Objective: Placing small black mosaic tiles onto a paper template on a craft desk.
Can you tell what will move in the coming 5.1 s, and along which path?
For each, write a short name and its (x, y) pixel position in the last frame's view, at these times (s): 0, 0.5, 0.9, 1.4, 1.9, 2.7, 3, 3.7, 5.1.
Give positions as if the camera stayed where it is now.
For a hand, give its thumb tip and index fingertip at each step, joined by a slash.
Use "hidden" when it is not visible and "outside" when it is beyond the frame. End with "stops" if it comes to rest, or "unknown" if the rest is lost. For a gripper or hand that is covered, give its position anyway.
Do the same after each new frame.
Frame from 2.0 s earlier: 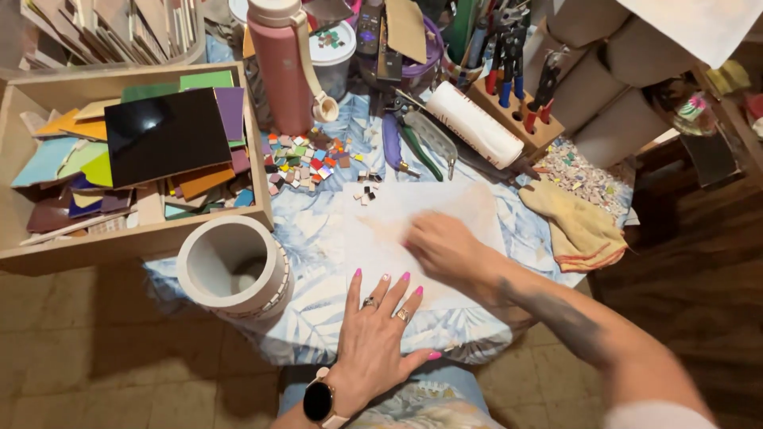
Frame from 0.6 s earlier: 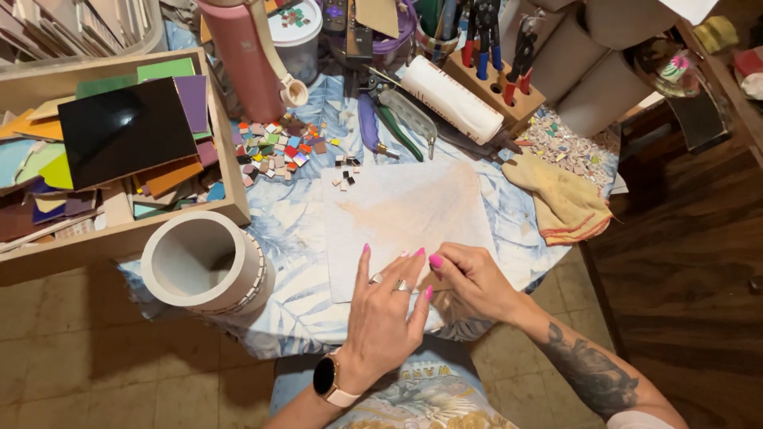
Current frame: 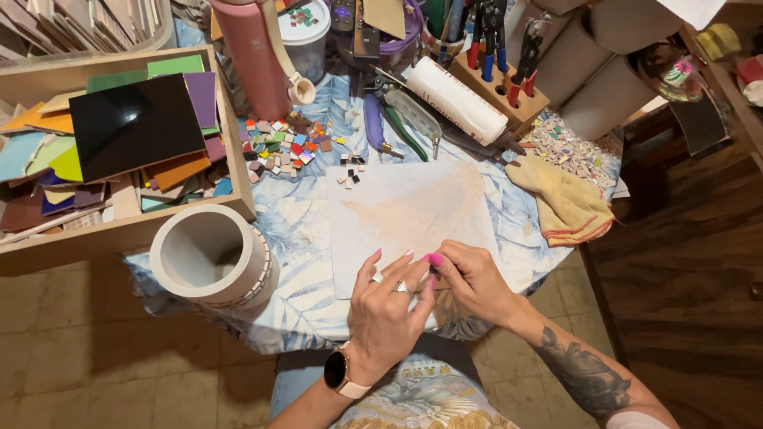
small black mosaic tile: (432, 269) (431, 270) (432, 272) hidden hidden hidden hidden hidden (425, 254)
left hand: (430, 280)/(429, 266) (428, 280)/(429, 267) (431, 284)/(424, 264) (430, 325)/(415, 277) (435, 335)/(415, 276) (433, 340)/(416, 277) (433, 340)/(415, 280) (432, 342)/(415, 279) (422, 266)/(426, 240)
right hand: (433, 257)/(439, 274) (435, 262)/(441, 283) (433, 263)/(440, 284) (395, 236)/(407, 239) (458, 269)/(475, 273) (442, 258)/(456, 261) (348, 209)/(361, 212) (368, 213)/(381, 218) (437, 247)/(435, 271)

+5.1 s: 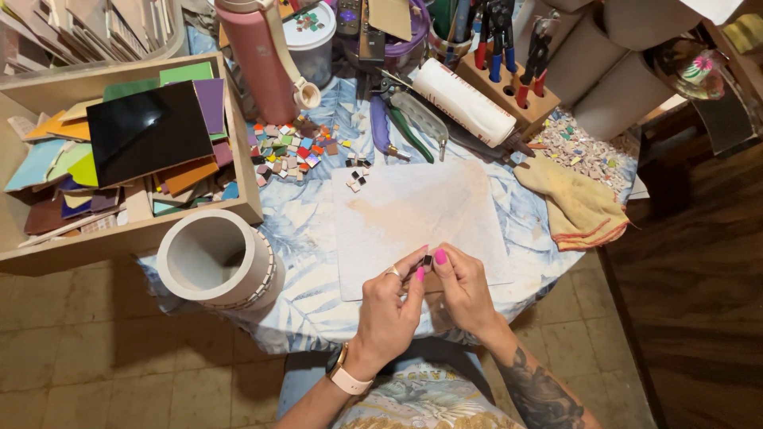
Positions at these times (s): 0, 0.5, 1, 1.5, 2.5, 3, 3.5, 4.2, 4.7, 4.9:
small black mosaic tile: (427, 260) (423, 270) (425, 266) (423, 269) (342, 217) (306, 195) stops
small black mosaic tile: (355, 187) (355, 187) (355, 187) (355, 187) hidden hidden hidden (366, 196) (385, 211) (399, 230)
left hand: (422, 272)/(427, 246) (423, 277)/(425, 250) (422, 275)/(424, 263) (421, 278)/(424, 259) (380, 290)/(372, 263) (372, 280)/(369, 264) (383, 272)/(378, 254) (381, 259)/(374, 237) (383, 264)/(377, 240) (401, 261)/(377, 220)
right hand: (437, 254)/(436, 278) (425, 262)/(417, 269) (434, 261)/(426, 286) (437, 266)/(425, 289) (333, 200)/(334, 199) (303, 178)/(315, 167) (352, 191)/(355, 182) (370, 195)/(368, 190) (385, 215)/(390, 204) (402, 234)/(395, 225)

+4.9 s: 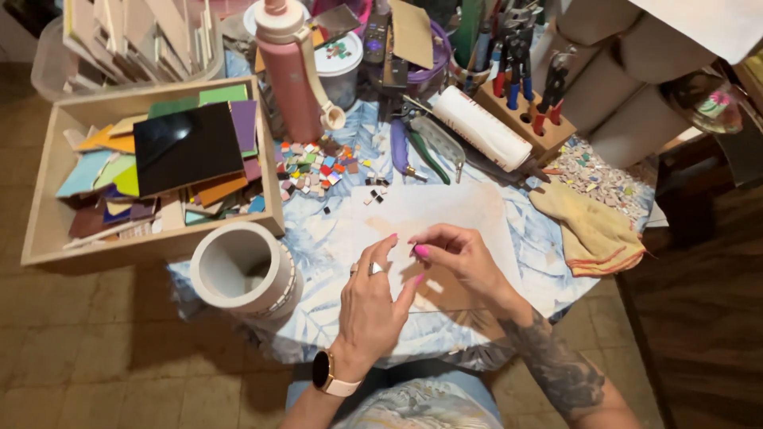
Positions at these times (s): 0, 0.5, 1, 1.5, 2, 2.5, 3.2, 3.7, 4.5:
small black mosaic tile: (415, 248) (420, 256) (427, 244) (426, 244) (431, 248) (422, 260) (424, 272) stops
left hand: (416, 278)/(394, 238) (424, 265)/(427, 247) (414, 264)/(409, 258) (418, 280)/(410, 263) (414, 284)/(407, 268) (418, 283)/(410, 253) (424, 280)/(423, 266) (423, 282)/(421, 269) (426, 286)/(423, 274)
right hand: (417, 252)/(411, 243) (429, 257)/(436, 235) (447, 241)/(441, 233) (428, 249)/(433, 239) (424, 256)/(429, 234) (422, 262)/(425, 253) (430, 260)/(429, 288) stops

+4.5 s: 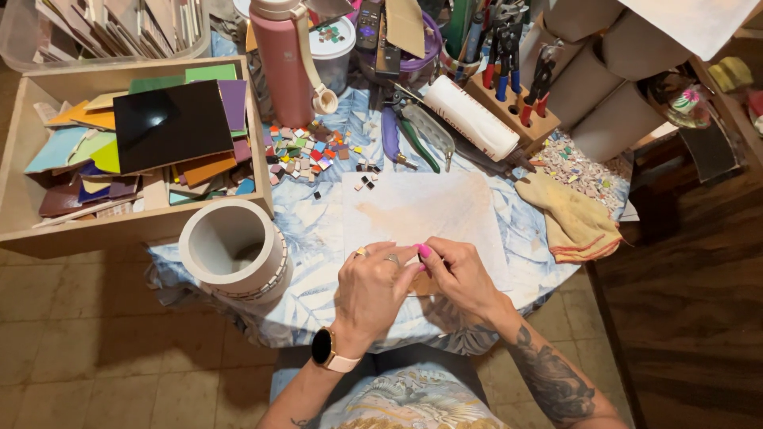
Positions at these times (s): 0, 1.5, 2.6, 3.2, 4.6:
small black mosaic tile: (421, 257) hidden hidden (467, 264) (443, 272)
left hand: (422, 266)/(418, 255) (432, 322)/(412, 267) (431, 326)/(412, 271) (441, 279)/(447, 248) (437, 280)/(438, 268)
right hand: (423, 245)/(426, 270) (456, 272)/(469, 276) (380, 214)/(393, 220) (473, 256)/(479, 280) (452, 263)/(464, 291)

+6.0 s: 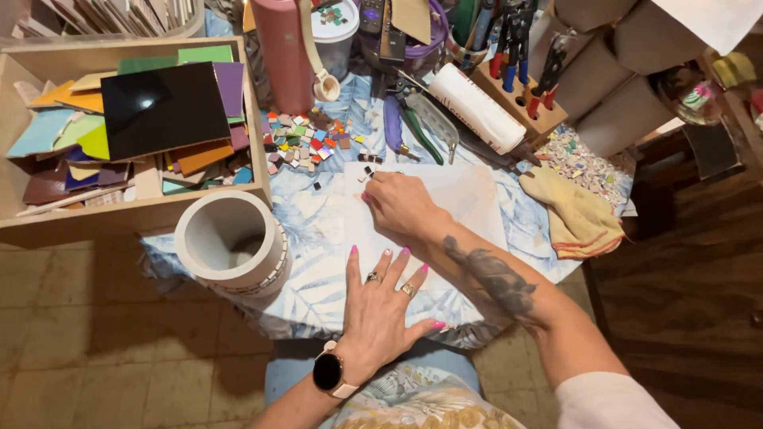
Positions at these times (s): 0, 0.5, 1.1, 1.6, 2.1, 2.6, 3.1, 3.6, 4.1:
left hand: (444, 322)/(424, 268) (451, 332)/(427, 266) (450, 335)/(426, 266) (447, 337)/(426, 267) (447, 335)/(424, 269) (448, 292)/(434, 247) (450, 282)/(452, 252) (450, 316)/(424, 265) (446, 320)/(421, 265)
right hand: (368, 196)/(379, 201) (429, 238)/(443, 246) (460, 257)/(477, 264) (475, 267)/(483, 271) (394, 214)/(402, 218) (474, 252)/(488, 275) (457, 254)/(467, 277) (471, 270)/(485, 273) (429, 243)/(439, 246)

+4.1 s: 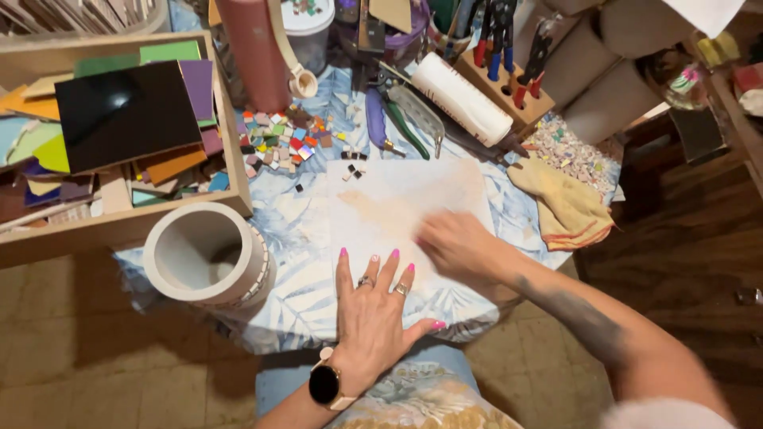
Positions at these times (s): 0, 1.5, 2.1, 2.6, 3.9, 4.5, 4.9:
left hand: (438, 323)/(410, 266) (436, 279)/(437, 259) (442, 296)/(426, 257) (439, 322)/(411, 268) (440, 327)/(411, 269) (442, 301)/(426, 261) (438, 294)/(453, 259)
right hand: (418, 243)/(428, 245) (442, 259)/(437, 281) (452, 268)/(466, 278) (345, 196)/(359, 200) (365, 204)/(379, 209) (476, 266)/(481, 284) (453, 271)/(444, 283)

